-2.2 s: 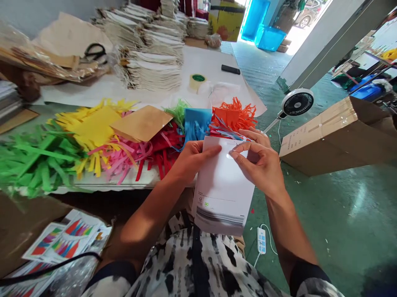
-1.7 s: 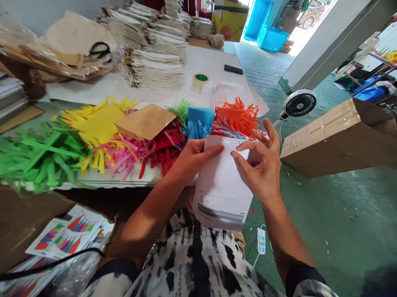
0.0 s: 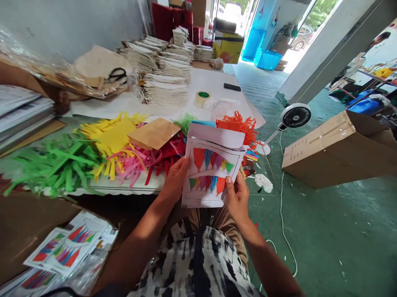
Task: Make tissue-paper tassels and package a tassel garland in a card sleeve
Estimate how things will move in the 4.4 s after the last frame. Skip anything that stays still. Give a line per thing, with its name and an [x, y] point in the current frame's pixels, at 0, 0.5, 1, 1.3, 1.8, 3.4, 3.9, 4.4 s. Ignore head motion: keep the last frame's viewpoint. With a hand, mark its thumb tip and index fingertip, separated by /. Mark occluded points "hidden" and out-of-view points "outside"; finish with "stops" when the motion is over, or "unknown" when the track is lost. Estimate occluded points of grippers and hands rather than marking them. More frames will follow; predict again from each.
white printed card sleeve: [212, 167] [172, 164] [198, 166] [189, 168] [191, 172] hidden [206, 205] [210, 199]
multicolored tissue tassel bunch: [249, 156] [229, 151] [267, 132] [255, 143] [239, 162] [240, 201] hidden hidden
left hand: [190, 158]/[196, 160] [154, 148]/[162, 150] [210, 146]/[213, 139] [225, 162]/[221, 162] [228, 169]/[224, 173] unknown
right hand: [226, 178]/[226, 164] [249, 161]/[247, 150] [262, 146]/[267, 144] [251, 153]/[254, 148] [232, 181]/[228, 175] [230, 209]/[222, 202] unknown

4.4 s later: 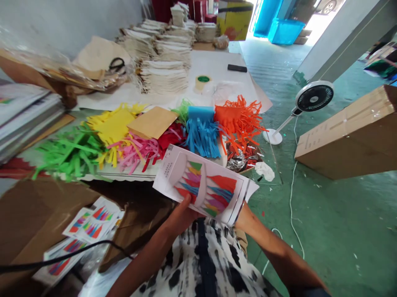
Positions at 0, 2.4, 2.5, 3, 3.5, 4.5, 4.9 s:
white printed card sleeve: [202, 186] [203, 214] [202, 215] [204, 220] [204, 220] [204, 222] [203, 224]
left hand: [190, 196]/[205, 192] [178, 187]/[188, 198] [177, 189]/[186, 200] [195, 203]/[194, 196] [188, 203]/[183, 185] [188, 192]/[185, 193] [191, 190]/[199, 185]
right hand: [208, 202]/[203, 191] [213, 206]/[220, 185] [216, 204]/[218, 191] [218, 201]/[220, 190] [224, 201]/[236, 191] [231, 203]/[233, 202] [230, 203]/[228, 190]

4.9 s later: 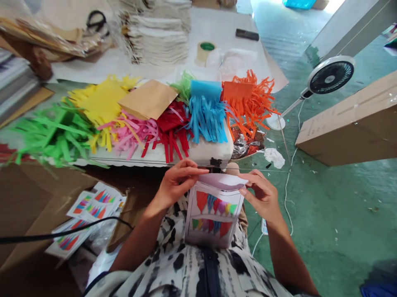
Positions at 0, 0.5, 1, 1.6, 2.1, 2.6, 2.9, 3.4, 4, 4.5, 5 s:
white printed card sleeve: [213, 211] [211, 213] [212, 213] [221, 216] [220, 218] [220, 218] [219, 212] [218, 213] stops
left hand: [199, 177]/[207, 171] [219, 185]/[222, 182] [223, 177]/[228, 177] [215, 174]/[223, 180] [216, 179]/[226, 183] [221, 197]/[222, 188] [213, 184]/[211, 185] [218, 187]/[209, 188] [227, 191]/[244, 188] [227, 189]/[237, 185] [227, 190]/[243, 191]
right hand: [240, 190]/[238, 177] [235, 188]/[235, 168] [239, 186]/[233, 179] [238, 191]/[230, 187] [239, 191]/[227, 181] [239, 200]/[223, 183] [240, 197]/[238, 179] [238, 200]/[236, 188] [234, 202]/[242, 176] [233, 201]/[230, 189] [236, 200]/[235, 196]

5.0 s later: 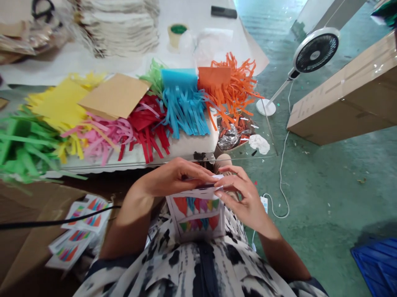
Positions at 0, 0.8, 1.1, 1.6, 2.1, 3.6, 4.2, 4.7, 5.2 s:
white printed card sleeve: [198, 212] [194, 217] [193, 216] [191, 212] [191, 213] [217, 174] [208, 142] stops
tan sticker backing sheet: [115, 96] [115, 96] [115, 96] [115, 96] [115, 96] [115, 96] [123, 97] [104, 97] [135, 98]
left hand: [205, 185]/[222, 184] [217, 187]/[223, 181] [216, 182]/[225, 179] [215, 179]/[222, 175] [210, 187]/[224, 182] [191, 130]/[199, 123] [99, 96]/[86, 88] [75, 85]/[76, 75] [55, 52]/[83, 41]
right hand: [218, 193]/[216, 189] [218, 195]/[223, 172] [214, 204]/[210, 187] [197, 204]/[216, 173] [205, 203]/[221, 173] [231, 132]/[231, 125] [157, 104]/[161, 111] [122, 84]/[85, 54] [142, 70]/[165, 87]

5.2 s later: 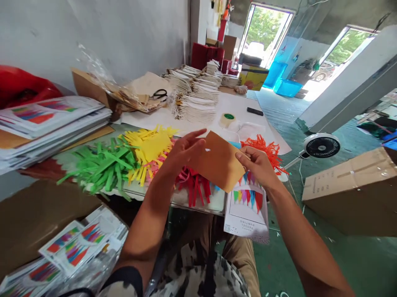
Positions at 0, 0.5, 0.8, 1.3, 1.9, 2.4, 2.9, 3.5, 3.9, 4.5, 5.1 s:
white printed card sleeve: [247, 206] [247, 206] [247, 206] [247, 206] [247, 206] [247, 206] [247, 206] [247, 206] [247, 206] [246, 202] [239, 257]
tan sticker backing sheet: [217, 161] [247, 190] [250, 195] [248, 199] [250, 204] [246, 204] [245, 207] [214, 149] [197, 142] stops
left hand: [204, 140]/[207, 132] [251, 170]/[249, 171] [259, 176]/[256, 175] [263, 178]/[253, 191] [264, 182]/[249, 196] [261, 184]/[242, 195] [259, 184]/[241, 195] [201, 131]/[202, 137] [227, 146]/[225, 141] [250, 172]/[247, 165] [259, 221]/[260, 211]
right hand: [237, 154]/[238, 161] [262, 177]/[260, 165] [265, 182]/[261, 174] [263, 189]/[259, 184] [265, 193]/[262, 185] [263, 195]/[264, 191] [260, 195]/[261, 194] [266, 195]/[269, 194] [271, 181]/[274, 179] [262, 184]/[276, 178] [274, 231]/[300, 221]

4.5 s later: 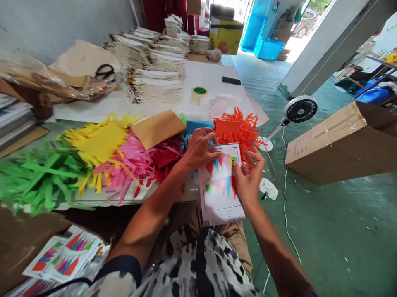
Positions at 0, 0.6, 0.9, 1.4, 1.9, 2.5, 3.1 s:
white printed card sleeve: [221, 185] [216, 253] [215, 269] [220, 283] [221, 279] [224, 274] [224, 277]
left hand: [222, 153]/[218, 146] [226, 208]/[230, 194] [225, 231]/[229, 219] [231, 241]/[238, 232] [232, 240]/[237, 230] [238, 239]/[242, 231] [239, 246]/[246, 237]
right hand: [234, 164]/[247, 154] [243, 213]/[268, 198] [242, 231]/[256, 218] [243, 242]/[261, 224] [253, 241]/[260, 234] [242, 235]/[243, 235] [240, 232]/[244, 234]

